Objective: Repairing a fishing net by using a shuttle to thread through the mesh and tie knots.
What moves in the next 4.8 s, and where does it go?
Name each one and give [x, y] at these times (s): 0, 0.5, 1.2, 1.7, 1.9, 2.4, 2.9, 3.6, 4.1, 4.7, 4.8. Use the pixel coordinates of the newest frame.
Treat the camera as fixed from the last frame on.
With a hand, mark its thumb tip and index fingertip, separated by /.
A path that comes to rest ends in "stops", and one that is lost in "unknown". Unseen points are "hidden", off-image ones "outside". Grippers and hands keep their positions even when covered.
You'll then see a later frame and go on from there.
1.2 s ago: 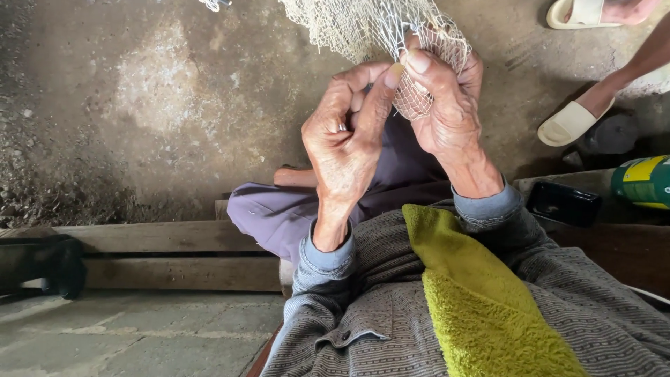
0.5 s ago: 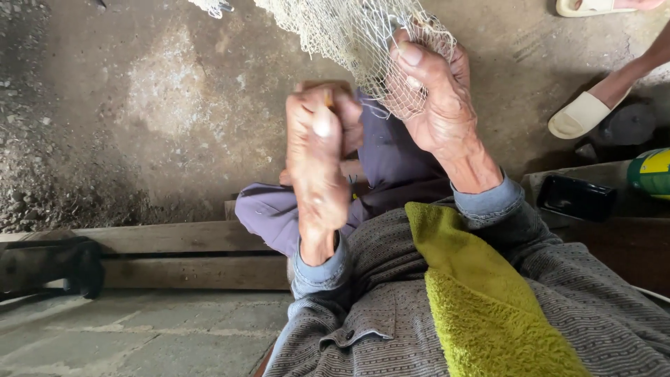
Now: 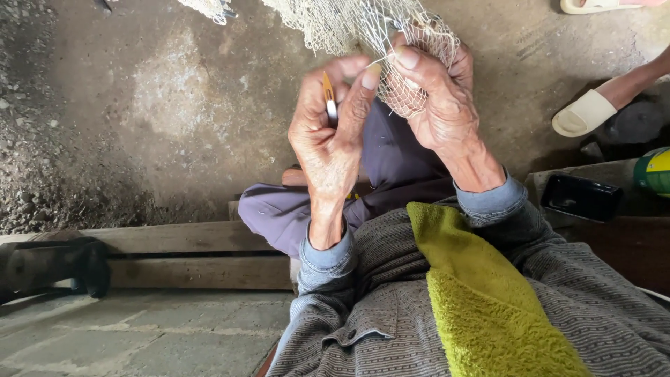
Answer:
white fishing net: [377, 34] [374, 33] [387, 36] [398, 37] [393, 37] [386, 41] [382, 43] [393, 30] [391, 37] stops
orange netting shuttle: [330, 97] [300, 79] [387, 142] [390, 154] [387, 136] [380, 82] [390, 85] [381, 75] [390, 75] [400, 75] [401, 75]
left hand: [376, 87]/[364, 73] [350, 73]/[351, 62] [430, 124]/[428, 106] [428, 136]/[428, 120] [382, 140]/[384, 110] [358, 105]/[370, 84] [369, 100]/[380, 82] [370, 89]/[370, 72] [373, 88]/[376, 72] [387, 89]/[389, 69] [387, 89]/[388, 69]
right hand: [401, 58]/[406, 44] [393, 65]/[394, 48] [471, 68]/[420, 54] [427, 79]/[471, 61] [435, 69]/[448, 56] [421, 81]/[436, 63] [425, 80]/[433, 63] [429, 58]/[436, 44] [441, 54]/[449, 49] [435, 62]/[464, 56] [432, 65]/[439, 54]

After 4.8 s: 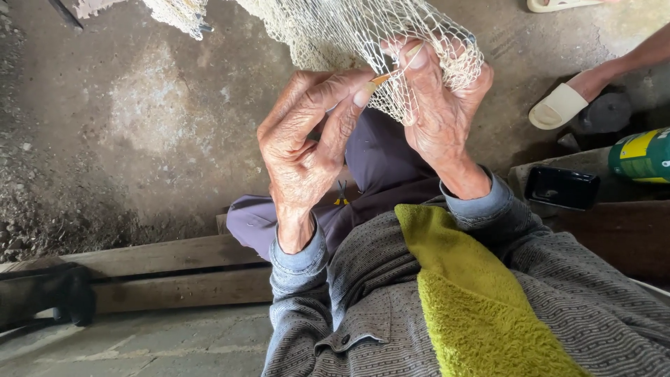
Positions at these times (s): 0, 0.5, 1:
right hand: [408, 68]/[414, 57] [409, 88]/[412, 61] [404, 77]/[412, 61]

